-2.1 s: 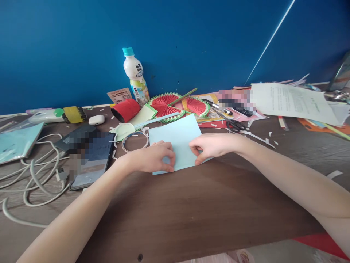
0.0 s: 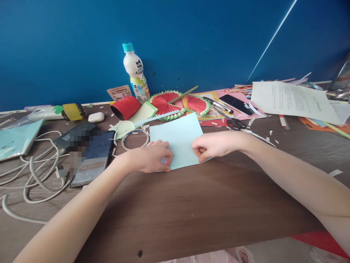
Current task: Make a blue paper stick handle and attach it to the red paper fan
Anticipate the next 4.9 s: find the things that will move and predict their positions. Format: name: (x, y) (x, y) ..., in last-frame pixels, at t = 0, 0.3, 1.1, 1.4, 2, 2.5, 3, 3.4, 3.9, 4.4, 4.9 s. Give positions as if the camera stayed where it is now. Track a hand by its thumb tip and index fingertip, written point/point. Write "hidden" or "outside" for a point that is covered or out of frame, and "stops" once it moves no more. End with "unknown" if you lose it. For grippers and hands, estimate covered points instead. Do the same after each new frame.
left hand: (170, 169)/(164, 168) (168, 170)/(162, 167) (161, 173)/(170, 165) (179, 167)/(174, 166) (165, 171)/(163, 169) (165, 172)/(164, 169) (165, 172)/(164, 169) stops
right hand: (202, 162)/(205, 158) (201, 162)/(204, 158) (201, 162)/(204, 158) (201, 162)/(204, 158) (202, 162)/(205, 158) (169, 170)/(183, 161) (180, 170)/(190, 159) (205, 164)/(205, 150) (212, 160)/(212, 151) (207, 161)/(210, 160) (207, 160)/(210, 159)

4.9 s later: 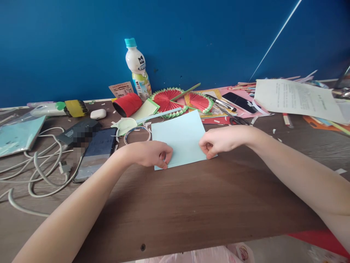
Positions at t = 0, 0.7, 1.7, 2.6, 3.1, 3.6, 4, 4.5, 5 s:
left hand: (167, 167)/(164, 166) (205, 181)/(207, 159) (168, 171)/(170, 175) (168, 162)/(173, 163) (167, 160)/(171, 162) (166, 160)/(170, 161) (163, 159)/(163, 163) (164, 158)/(164, 161) (167, 159)/(159, 158)
right hand: (210, 158)/(213, 156) (209, 158)/(213, 150) (219, 150)/(221, 146) (201, 157)/(199, 158) (198, 157)/(198, 160) (194, 158)/(195, 161) (194, 158)/(197, 155) (193, 159)/(200, 154) (194, 158)/(201, 153)

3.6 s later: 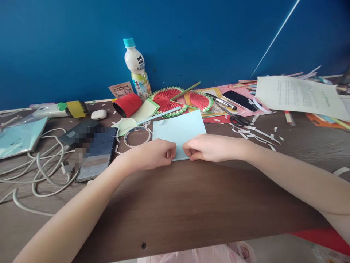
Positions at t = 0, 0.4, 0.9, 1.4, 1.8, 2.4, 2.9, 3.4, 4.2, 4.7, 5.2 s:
light blue paper sheet: (180, 137) (181, 136) (181, 136) (181, 136) (180, 136) (179, 135) (176, 132) (177, 131) stops
left hand: (166, 160)/(170, 161) (163, 159)/(163, 162) (164, 157)/(164, 160) (167, 158)/(159, 157) (164, 158)/(171, 160) (183, 175)/(183, 158) (182, 171)/(180, 155) (181, 171)/(180, 152) (161, 152)/(160, 157) (169, 147)/(169, 153) (165, 148)/(172, 148)
right hand: (194, 157)/(195, 160) (194, 157)/(197, 155) (193, 158)/(200, 153) (194, 157)/(201, 153) (193, 156)/(183, 159) (193, 154)/(185, 154) (189, 169)/(176, 154) (195, 167)/(183, 154) (194, 150)/(202, 151) (196, 145)/(195, 149) (193, 141)/(189, 144)

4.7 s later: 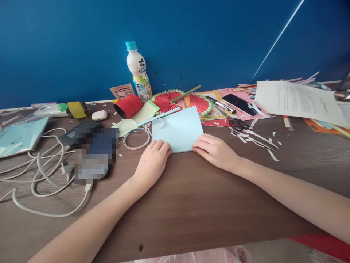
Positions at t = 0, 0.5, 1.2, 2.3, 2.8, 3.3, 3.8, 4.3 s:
left hand: (169, 150)/(168, 155) (165, 150)/(171, 151) (168, 153)/(173, 154) (180, 165)/(180, 156) (178, 163)/(180, 151) (173, 162)/(175, 151) (170, 157)/(169, 158) (168, 153)/(166, 156)
right hand: (195, 148)/(194, 152) (193, 144)/(188, 147) (196, 146)/(186, 149) (192, 158)/(183, 153) (198, 158)/(192, 154) (207, 157)/(200, 153) (191, 152)/(198, 152) (194, 151)/(193, 153)

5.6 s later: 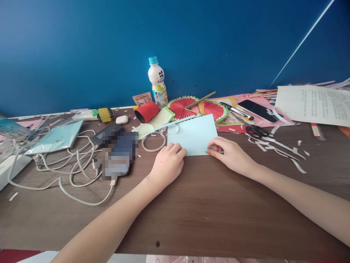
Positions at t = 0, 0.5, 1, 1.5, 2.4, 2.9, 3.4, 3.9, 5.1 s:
left hand: (179, 155)/(181, 159) (179, 154)/(179, 158) (181, 160)/(192, 155) (193, 171)/(194, 162) (184, 161)/(188, 158) (175, 154)/(174, 157) (174, 150)/(176, 152) (174, 152)/(183, 153) (197, 163)/(194, 148)
right hand: (208, 151)/(211, 152) (208, 151)/(211, 152) (207, 150)/(212, 150) (206, 165)/(194, 156) (224, 150)/(222, 156) (213, 154)/(215, 154) (214, 147)/(215, 151) (213, 147)/(215, 148) (219, 154)/(209, 152)

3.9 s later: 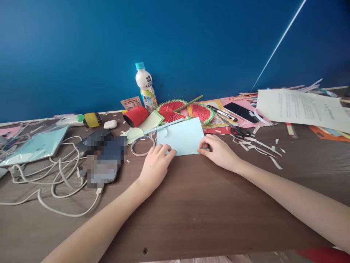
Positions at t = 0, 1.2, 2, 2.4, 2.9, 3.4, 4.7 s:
left hand: (162, 157)/(172, 157) (185, 166)/(182, 152) (165, 158)/(168, 163) (174, 153)/(172, 158) (174, 152)/(175, 156) (174, 153)/(176, 153) (182, 161)/(183, 161)
right hand: (200, 150)/(202, 151) (205, 157)/(196, 155) (211, 153)/(208, 157) (199, 153)/(203, 155) (200, 149)/(204, 154) (199, 150)/(204, 150) (196, 165)/(185, 155)

